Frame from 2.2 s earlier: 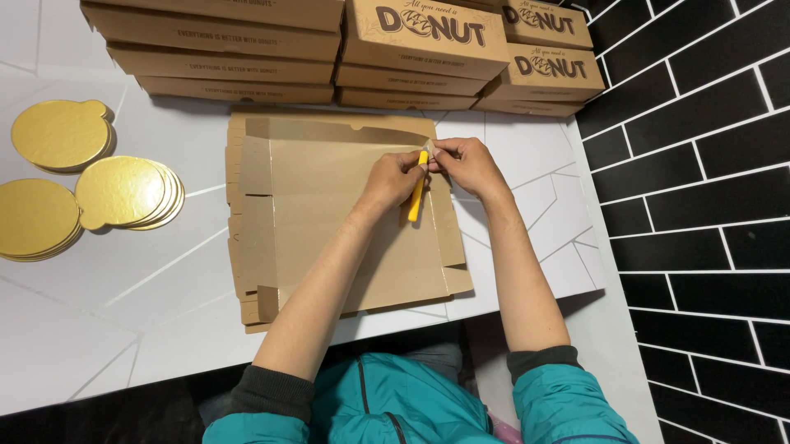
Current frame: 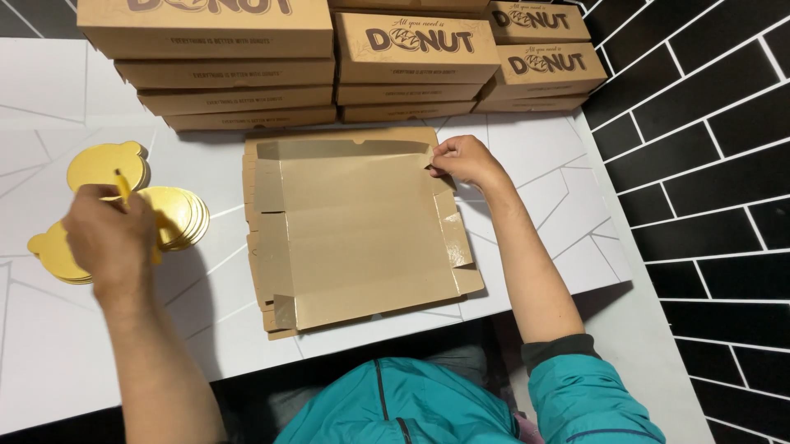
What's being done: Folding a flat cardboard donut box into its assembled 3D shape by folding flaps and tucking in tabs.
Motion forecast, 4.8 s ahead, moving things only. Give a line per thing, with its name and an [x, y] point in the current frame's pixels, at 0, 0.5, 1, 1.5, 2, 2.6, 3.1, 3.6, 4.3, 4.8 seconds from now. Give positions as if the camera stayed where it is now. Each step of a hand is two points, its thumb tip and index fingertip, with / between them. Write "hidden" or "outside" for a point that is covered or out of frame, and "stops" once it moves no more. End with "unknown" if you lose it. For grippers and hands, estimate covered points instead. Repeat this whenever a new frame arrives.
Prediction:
right hand: [437, 160]/[434, 161] [434, 168]/[430, 161] [433, 165]/[429, 159] [427, 161]/[424, 159] [426, 156]/[426, 158] [424, 158]/[423, 164] [429, 164]/[426, 160] [426, 175]/[426, 162] stops

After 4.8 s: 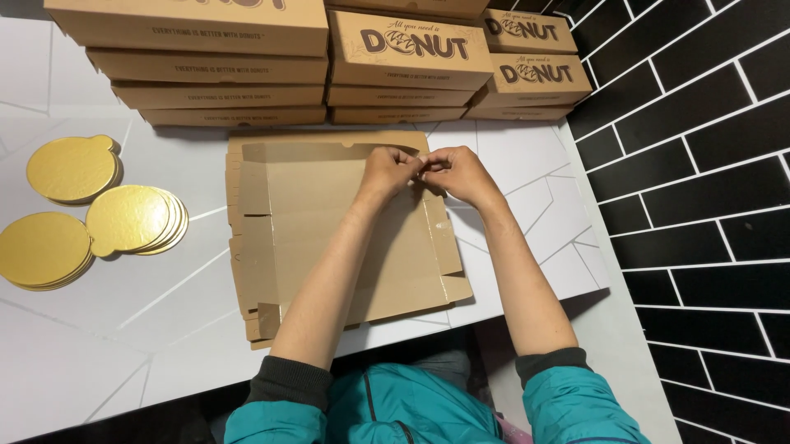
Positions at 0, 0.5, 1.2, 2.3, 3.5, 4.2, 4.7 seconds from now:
right hand: [418, 182]/[417, 166] [438, 170]/[436, 159] [426, 163]/[428, 165] [426, 168]/[425, 169] [425, 165]/[425, 166] [431, 167]/[427, 164] [434, 174]/[429, 164]

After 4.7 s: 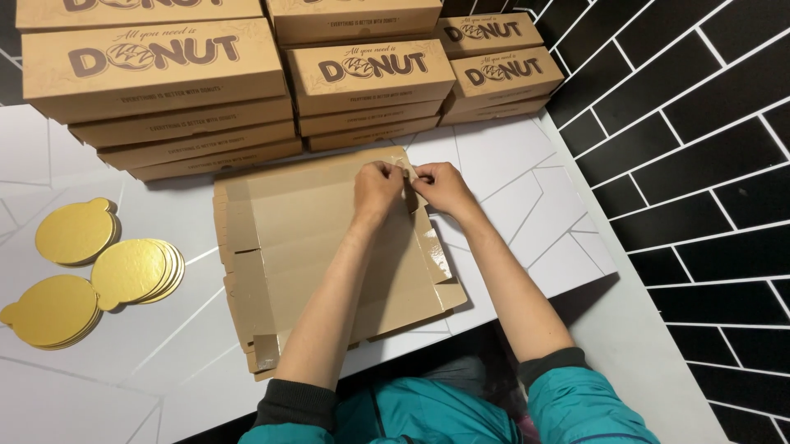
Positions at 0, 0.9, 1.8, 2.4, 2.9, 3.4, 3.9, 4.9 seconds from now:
left hand: [396, 170]/[397, 175] [391, 174]/[400, 172] [405, 186]/[394, 174] [395, 183]/[399, 172] [401, 186]/[398, 174] [401, 185]/[401, 178] [401, 193]/[401, 187] [239, 219]/[234, 193]
right hand: [416, 186]/[411, 177] [405, 180]/[406, 182] [402, 177]/[406, 179] [402, 176]/[405, 177] [404, 175]/[404, 177] [406, 182]/[399, 176] [397, 187]/[394, 176] [268, 231]/[266, 203]

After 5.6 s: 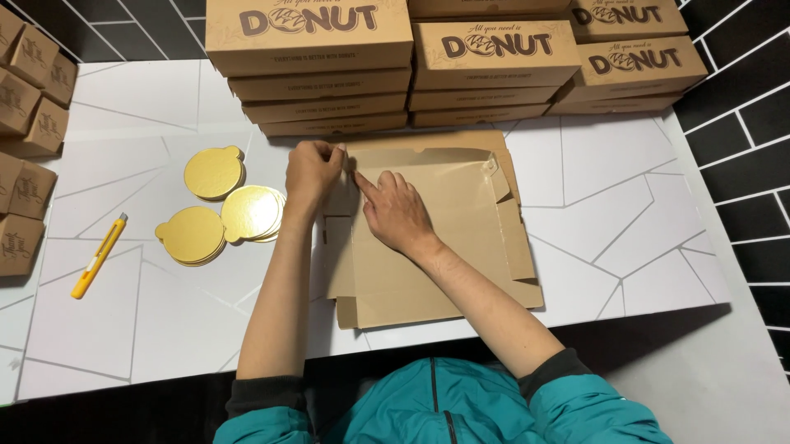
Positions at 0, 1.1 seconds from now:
left hand: [342, 149]/[338, 155] [344, 169]/[340, 186]
right hand: [370, 203]/[355, 173] [357, 181]/[351, 175]

